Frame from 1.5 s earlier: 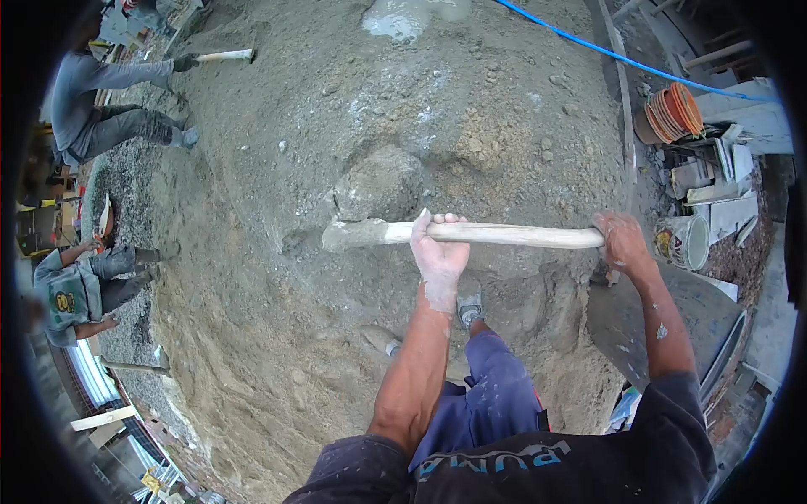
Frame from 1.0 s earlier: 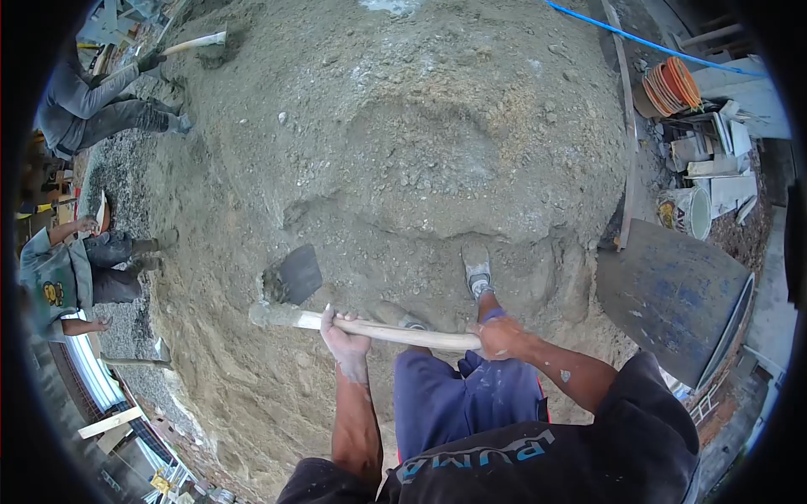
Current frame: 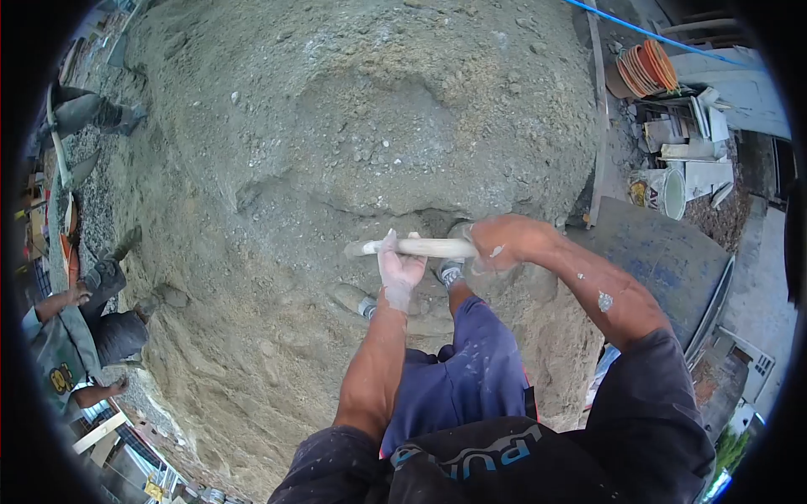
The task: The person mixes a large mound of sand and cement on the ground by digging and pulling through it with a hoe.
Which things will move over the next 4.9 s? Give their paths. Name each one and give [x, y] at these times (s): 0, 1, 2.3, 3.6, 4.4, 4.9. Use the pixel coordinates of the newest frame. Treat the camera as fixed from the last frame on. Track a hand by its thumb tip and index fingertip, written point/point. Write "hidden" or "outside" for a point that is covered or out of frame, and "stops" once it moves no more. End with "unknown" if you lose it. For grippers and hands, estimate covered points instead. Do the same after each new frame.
hoe with pale wooden handle: [388, 247] [294, 292] [383, 259] [370, 306] [456, 266] [573, 158]
left hand: [392, 231]/[400, 234] [309, 282]/[313, 290] [396, 254]/[400, 259] [403, 306]/[404, 312] [454, 249]/[460, 251] [575, 135]/[581, 139]
right hand: [485, 268]/[489, 252] [399, 362]/[412, 355] [416, 304]/[434, 302] [411, 348]/[418, 346] [549, 265]/[548, 244] [692, 132]/[686, 123]

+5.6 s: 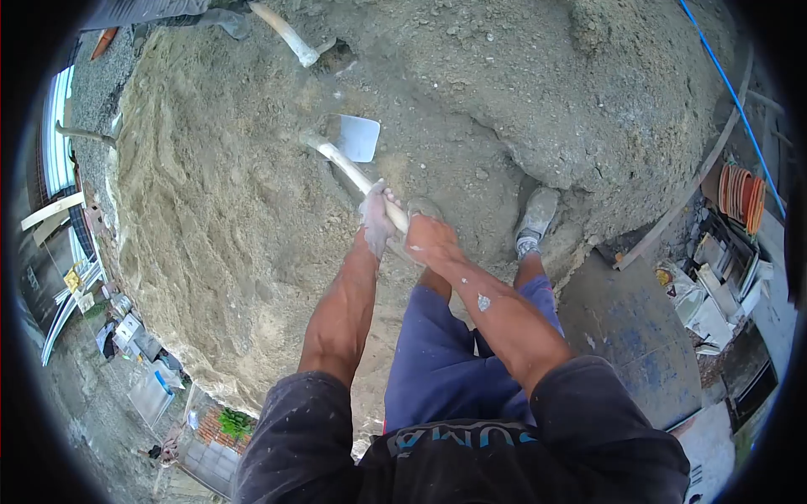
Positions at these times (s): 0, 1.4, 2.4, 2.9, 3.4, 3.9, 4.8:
hoe with pale wooden handle: [354, 174] [654, 231] [378, 307] [499, 261] [613, 276] [514, 291] [537, 244]
left hand: [381, 178]/[383, 189] [539, 178]/[552, 182] [372, 271]/[374, 284] [526, 283]/[524, 288] [578, 234]/[582, 235] [513, 259]/[513, 268] [563, 271]/[561, 276]
right hand: [416, 236]/[417, 228] [756, 282]/[751, 265] [456, 383]/[455, 372] [536, 341]/[539, 329] [720, 334]/[722, 311] [649, 369]/[657, 350] [564, 335]/[573, 325]

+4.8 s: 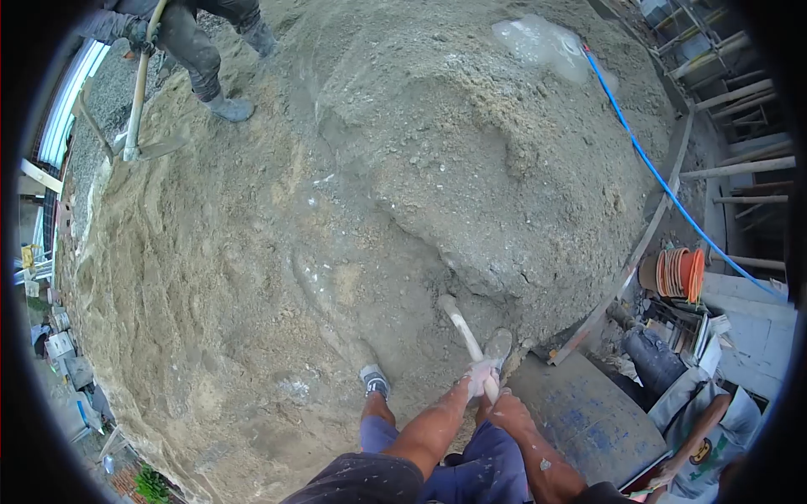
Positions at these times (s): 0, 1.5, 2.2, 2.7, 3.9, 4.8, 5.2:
hoe with pale wooden handle: [468, 338] [252, 253] [246, 109] [285, 75] [316, 141] [280, 32] [260, 71]
left hand: [494, 363]/[492, 367] [252, 248]/[251, 253] [271, 124]/[269, 130] [309, 77]/[310, 80] [340, 156]/[337, 161] [293, 22]/[291, 28] [275, 86]/[272, 90]
right hand: [496, 409]/[504, 402] [375, 326]/[386, 323] [265, 154]/[279, 152] [320, 51]/[337, 49] [304, 186]/[326, 191] [348, 108]/[360, 103] [260, 109]/[273, 113]

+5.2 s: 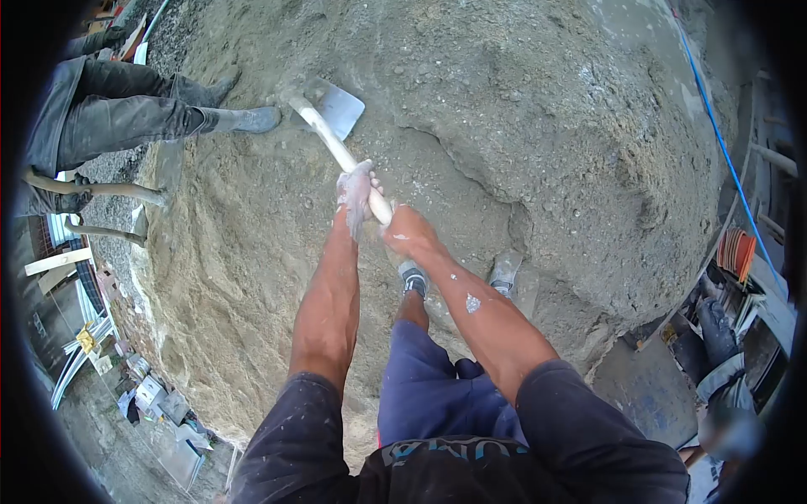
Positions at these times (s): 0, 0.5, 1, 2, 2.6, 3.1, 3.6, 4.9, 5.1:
hoe with pale wooden handle: [335, 146] [437, 191] [446, 120] [290, 43] outside outside [267, 48] [234, 35] [271, 55]
left hand: [368, 161]/[367, 170] [456, 176]/[456, 185] [471, 97]/[469, 118] [323, 54]/[322, 60] outside outside/[236, 8] [297, 65]/[295, 69] [258, 59]/[253, 61] [309, 83]/[302, 85]
right hand: [384, 232]/[398, 221] [487, 256]/[501, 257] [610, 291]/[617, 270] [289, 86]/[301, 91] [537, 107]/[549, 102] [213, 38]/[235, 37] [239, 80]/[251, 82] [219, 71]/[224, 75] [262, 89]/[269, 91]

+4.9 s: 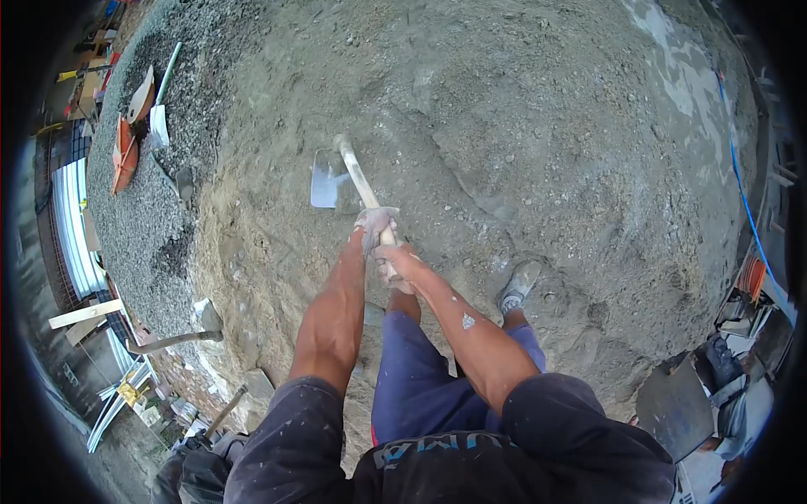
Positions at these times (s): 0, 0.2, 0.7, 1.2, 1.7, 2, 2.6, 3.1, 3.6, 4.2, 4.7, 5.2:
hoe with pale wooden handle: [358, 180] [422, 217] [449, 228] [412, 33] [275, 255] [264, 289] [259, 173] [284, 12] outside [244, 31] outside outside
left hand: [397, 212]/[394, 218] [468, 251]/[464, 254] [469, 211]/[473, 217] [451, 13]/[456, 22] [311, 248]/[312, 261] [297, 278]/[299, 286] [285, 153]/[282, 158] outside outside [273, 40]/[271, 41] outside outside
right hand: [372, 252]/[378, 254] [456, 294]/[461, 294] [509, 286]/[528, 290] [649, 159]/[647, 135] [336, 327]/[359, 307] [291, 329]/[304, 325] [286, 162]/[294, 157] outside outside [240, 41]/[243, 43] outside outside

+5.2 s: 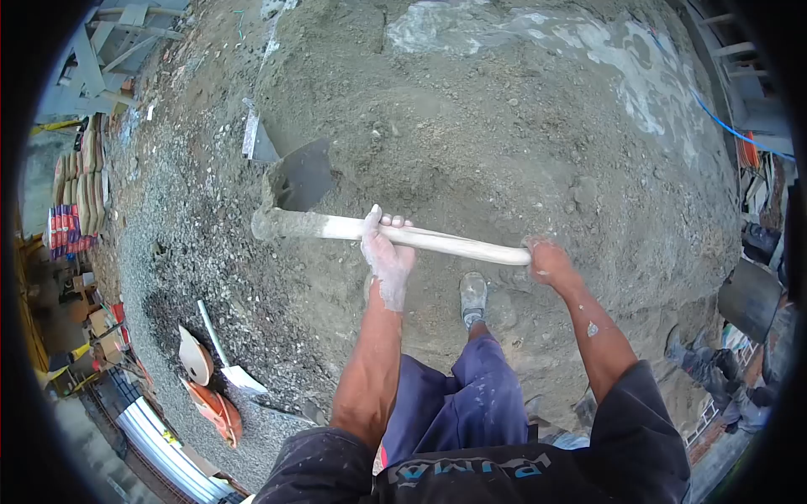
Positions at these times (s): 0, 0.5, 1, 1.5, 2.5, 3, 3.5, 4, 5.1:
hoe with pale wooden handle: [353, 229] [405, 315] [565, 400] [596, 339] [592, 210] [578, 134] [543, 122] [504, 111] [543, 87]
left hand: [374, 209]/[378, 223] [417, 314]/[412, 322] [515, 425]/[512, 411] [556, 362]/[553, 355] [425, 237]/[431, 209] [542, 165]/[537, 162] [466, 145]/[467, 138] [381, 130]/[376, 119] [494, 129]/[485, 123]
right hand: [533, 260]/[530, 249] [399, 387]/[410, 375] [549, 391]/[544, 394] [583, 332]/[580, 336] [529, 187]/[552, 204] [551, 140]/[546, 147] [482, 123]/[490, 136] [456, 100]/[462, 111] [506, 99]/[513, 104]

